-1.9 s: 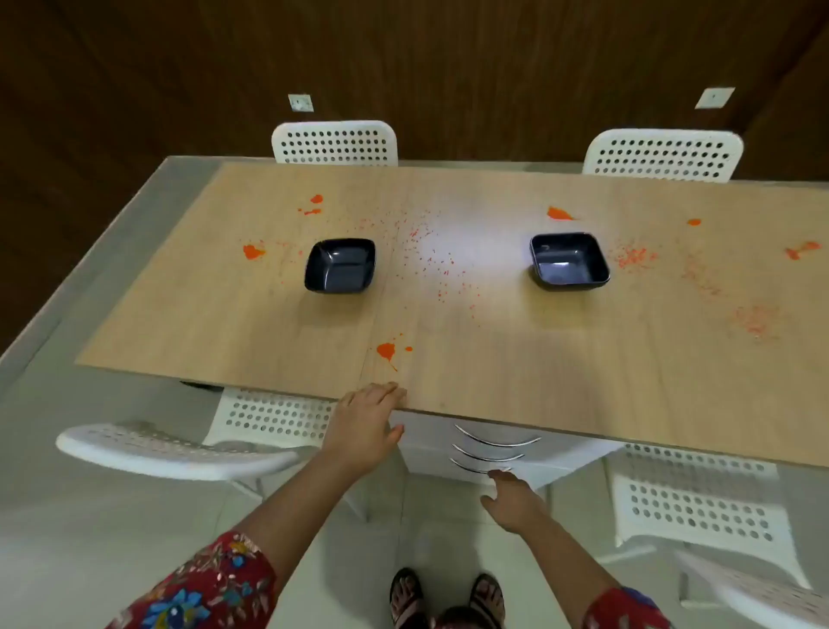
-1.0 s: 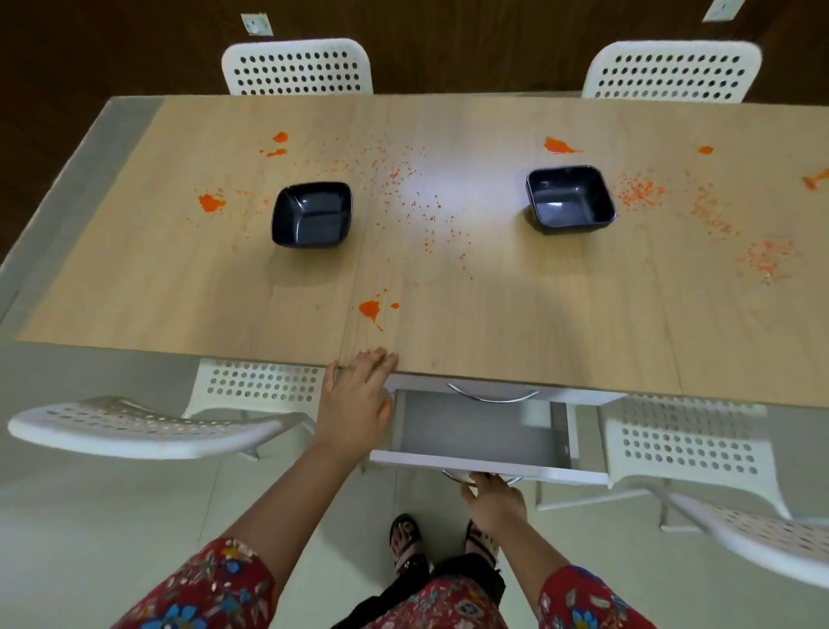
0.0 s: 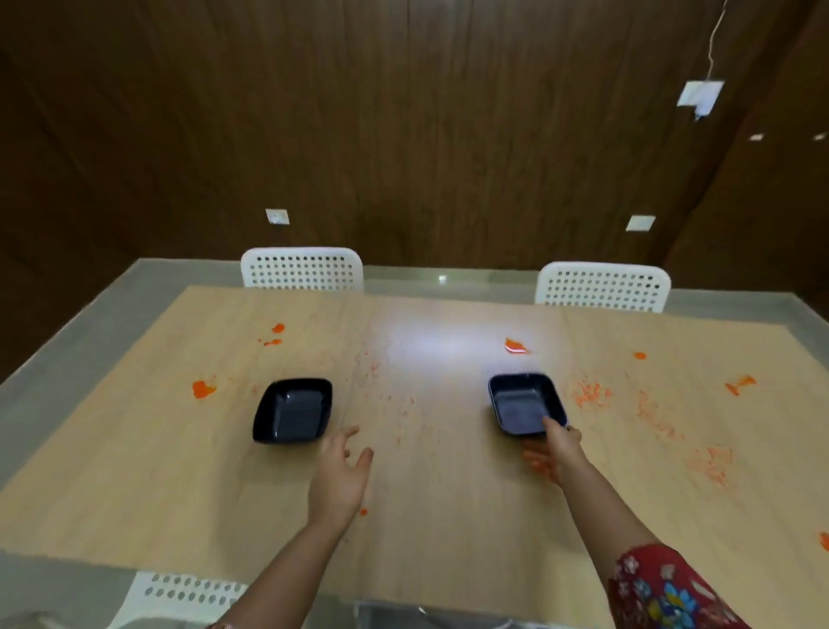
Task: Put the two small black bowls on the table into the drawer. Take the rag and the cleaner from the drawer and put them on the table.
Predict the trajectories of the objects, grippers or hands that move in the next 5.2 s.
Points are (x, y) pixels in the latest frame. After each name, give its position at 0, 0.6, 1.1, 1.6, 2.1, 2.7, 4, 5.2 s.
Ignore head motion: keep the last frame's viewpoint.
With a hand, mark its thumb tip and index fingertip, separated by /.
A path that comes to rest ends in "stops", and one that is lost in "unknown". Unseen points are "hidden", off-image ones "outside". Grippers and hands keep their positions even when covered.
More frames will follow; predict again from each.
small black square bowl: (293, 410) (315, 393) (391, 432) (433, 549) outside outside hidden hidden
small black square bowl: (526, 403) (478, 398) (438, 426) (474, 559) outside outside hidden hidden
white drawer with metal handle: (447, 619) (447, 619) (447, 619) (447, 619) (447, 619) (447, 619) outside outside
left hand: (369, 444)/(359, 427) (288, 419)/(282, 413) (390, 434)/(385, 417) (403, 553)/(422, 542) (377, 606)/(388, 563) (376, 613)/(385, 564) stops
right hand: (543, 420)/(553, 425) (507, 431)/(496, 423) (473, 456)/(457, 445) (507, 603)/(494, 608) outside outside outside (436, 628)/outside

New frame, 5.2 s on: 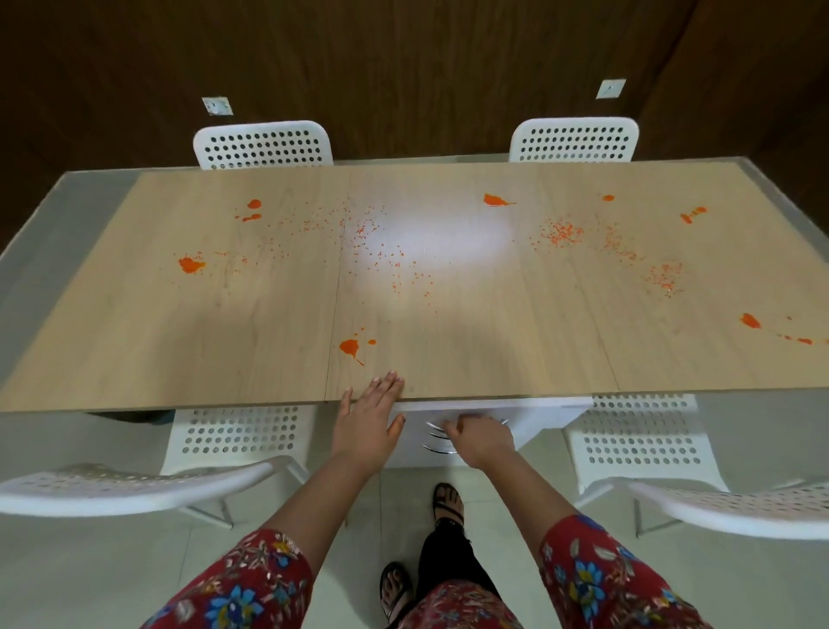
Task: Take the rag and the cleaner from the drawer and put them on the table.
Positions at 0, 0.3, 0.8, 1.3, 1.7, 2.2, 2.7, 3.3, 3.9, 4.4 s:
white drawer with metal handle: (477, 414) (466, 450) (473, 491) (470, 485) (470, 485) (470, 485) (470, 485) (470, 485) (470, 478) (468, 460)
blue rag: hidden (427, 460) (427, 460) (421, 451) (413, 459) (379, 442) (405, 351) (486, 325) (479, 331) (479, 331)
clear spray bottle with blue nozzle: hidden (506, 455) (506, 455) (506, 455) (509, 460) (473, 451) (530, 351) (580, 289) (568, 287) (568, 287)
left hand: (401, 408)/(396, 371) (404, 408)/(397, 373) (403, 411)/(397, 372) (379, 431)/(385, 419) (414, 430)/(411, 436) (382, 406)/(379, 408) (390, 323)/(393, 324) (473, 308)/(471, 296) (412, 410)/(410, 378) (415, 401)/(410, 374)
right hand: (446, 417)/(464, 437) (444, 486)/(469, 497) (454, 527)/(470, 573) (432, 462)/(435, 461) (486, 449)/(507, 443) (488, 471)/(486, 435) (512, 384)/(520, 334) (543, 302)/(576, 290) (496, 549)/(489, 563) (483, 521)/(495, 538)

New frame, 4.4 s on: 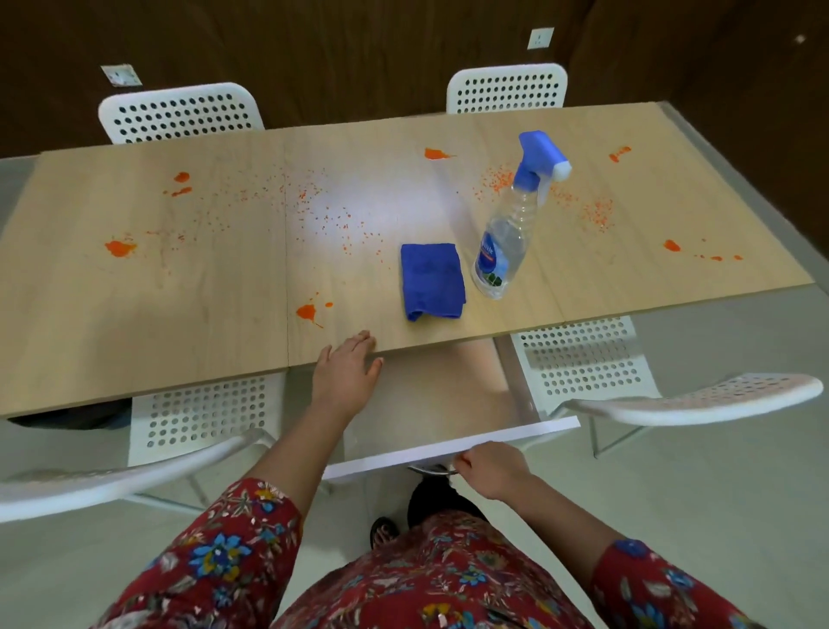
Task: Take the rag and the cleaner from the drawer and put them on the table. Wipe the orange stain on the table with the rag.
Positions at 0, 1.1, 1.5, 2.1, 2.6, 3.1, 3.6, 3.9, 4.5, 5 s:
white drawer with metal handle: (438, 409) (424, 382) (424, 382) (424, 382) (424, 382) (424, 382) hidden hidden hidden hidden
blue rag: (431, 280) (434, 274) (431, 262) (89, 337) (50, 374) (230, 260) (454, 183) (560, 160) (718, 179) (642, 168)
clear spray bottle with blue nozzle: (510, 227) (510, 234) (500, 223) (187, 241) (69, 283) (82, 311) (82, 311) hidden hidden hidden
left hand: (378, 354)/(371, 330) (408, 283)/(394, 280) (413, 259)/(414, 266) (68, 351)/(80, 356) (38, 381)/(41, 397) (207, 255)/(206, 239) (437, 175)/(451, 164) (543, 152)/(548, 137) (544, 203)/(556, 158) (541, 207)/(554, 154)
right hand: (454, 453)/(467, 467) (493, 280)/(516, 261) (479, 239)/(495, 228) (167, 262)/(171, 237) (39, 308)/(58, 284) (258, 239)/(256, 257) (465, 171)/(446, 173) (568, 144)/(555, 145) (714, 182)/(730, 178) (642, 183)/(644, 170)

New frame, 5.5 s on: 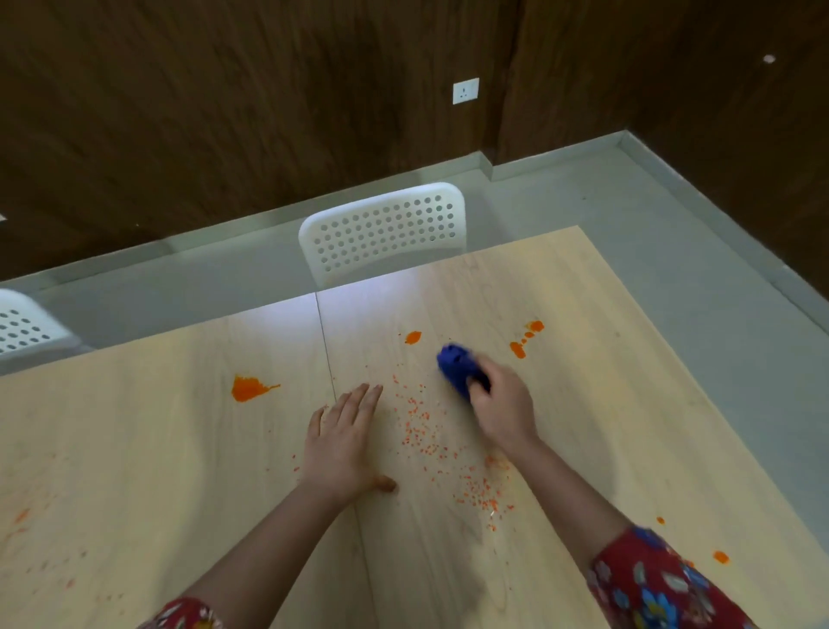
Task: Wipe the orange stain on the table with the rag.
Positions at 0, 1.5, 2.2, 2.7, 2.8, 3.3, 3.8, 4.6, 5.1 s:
blue rag: (460, 370) (551, 451) (506, 541) (467, 572) (503, 564) (520, 454) (463, 408) (395, 385) (353, 358)
orange crumbs: (434, 447) (409, 442) (399, 457) (395, 455) (395, 456) (403, 449) (394, 444) (386, 450) (383, 445)
left hand: (402, 474)/(374, 376) (401, 544)/(393, 456) (377, 561)/(379, 484) (335, 586)/(318, 499) (336, 587)/(319, 499) (324, 549)/(295, 462) (307, 530)/(264, 439) stops
right hand: (473, 380)/(463, 354) (553, 454)/(562, 426) (513, 549)/(521, 512) (472, 578)/(494, 547) (503, 575)/(525, 548) (526, 469)/(542, 440) (479, 430)/(474, 393) (407, 378)/(388, 362) (361, 346)/(347, 331)

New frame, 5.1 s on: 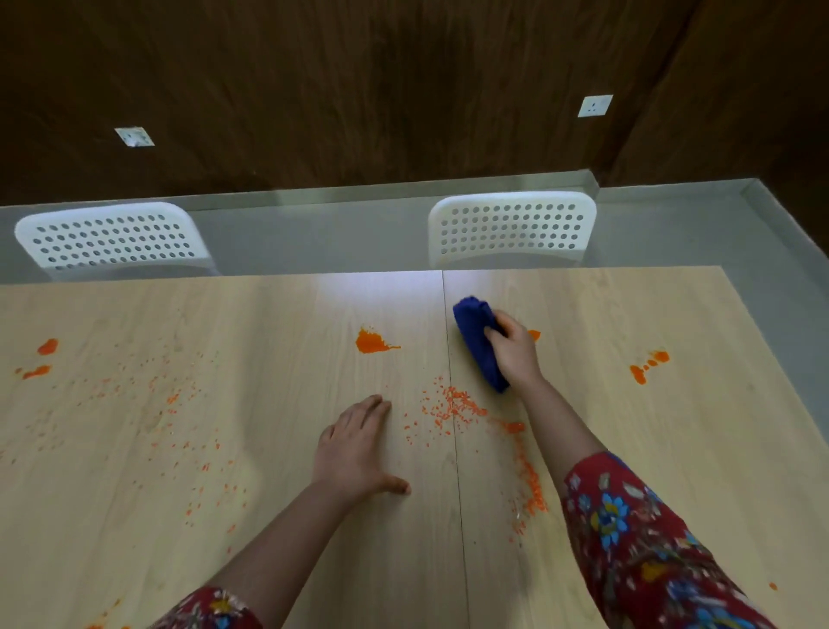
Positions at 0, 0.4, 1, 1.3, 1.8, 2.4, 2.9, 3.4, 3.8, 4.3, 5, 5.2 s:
blue rag: (478, 340) (440, 389) (473, 397) (563, 429) (571, 455) (488, 459) (459, 530) (427, 501) (520, 472) (373, 430) (356, 432) (386, 409)
orange crumbs: (490, 428) (510, 445) (491, 451) (495, 453) (463, 465) (443, 469) (437, 465) (413, 461) (430, 447) (359, 470) stops
left hand: (412, 482)/(382, 391) (413, 482)/(382, 391) (414, 482)/(382, 391) (414, 485)/(381, 394) (397, 513)/(373, 425) (394, 518)/(369, 429) (336, 479)/(321, 422) (296, 488)/(296, 431) (298, 493)/(296, 431) (300, 497)/(296, 431) (301, 497)/(297, 431) (279, 491)/(281, 438)
right hand: (490, 330)/(477, 313) (457, 384)/(434, 379) (486, 388)/(469, 372) (580, 426)/(572, 402) (585, 454)/(579, 426) (496, 493)/(503, 451) (449, 538)/(476, 523) (419, 508)/(447, 498) (521, 483)/(546, 464) (396, 443)/(377, 410) (373, 432)/(360, 416) (396, 405)/(391, 386)

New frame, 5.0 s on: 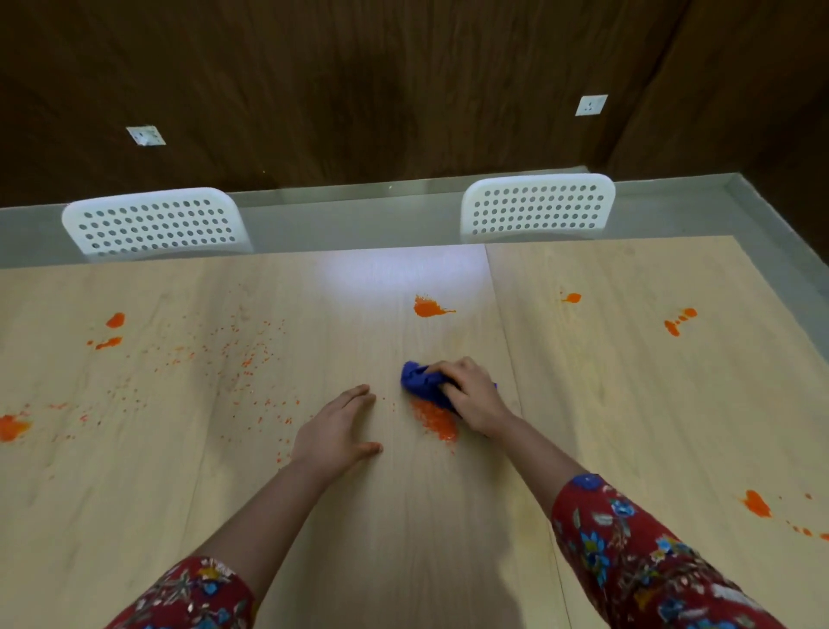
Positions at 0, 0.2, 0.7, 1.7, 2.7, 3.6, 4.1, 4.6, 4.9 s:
blue rag: (426, 384) (450, 363) (517, 432) (324, 383) (243, 346) (218, 357) (236, 367) (399, 426) (281, 400)
orange crumbs: (437, 419) (432, 416) (429, 424) (316, 419) (305, 424) (305, 424) (305, 425) (343, 424) (268, 420)
left hand: (384, 441)/(372, 384) (365, 434)/(360, 390) (280, 464)/(266, 413) (187, 410)/(177, 377) (175, 405)/(173, 381) (169, 406)/(157, 376) (168, 406)/(167, 379) (171, 408)/(179, 387) (148, 461)/(159, 435)
right hand: (444, 382)/(428, 369) (462, 358)/(453, 344) (524, 432)/(530, 409) (339, 382)/(327, 358) (260, 345)/(241, 336) (227, 347)/(210, 346) (249, 360)/(228, 354) (400, 432)/(413, 408) (284, 409)/(292, 378)

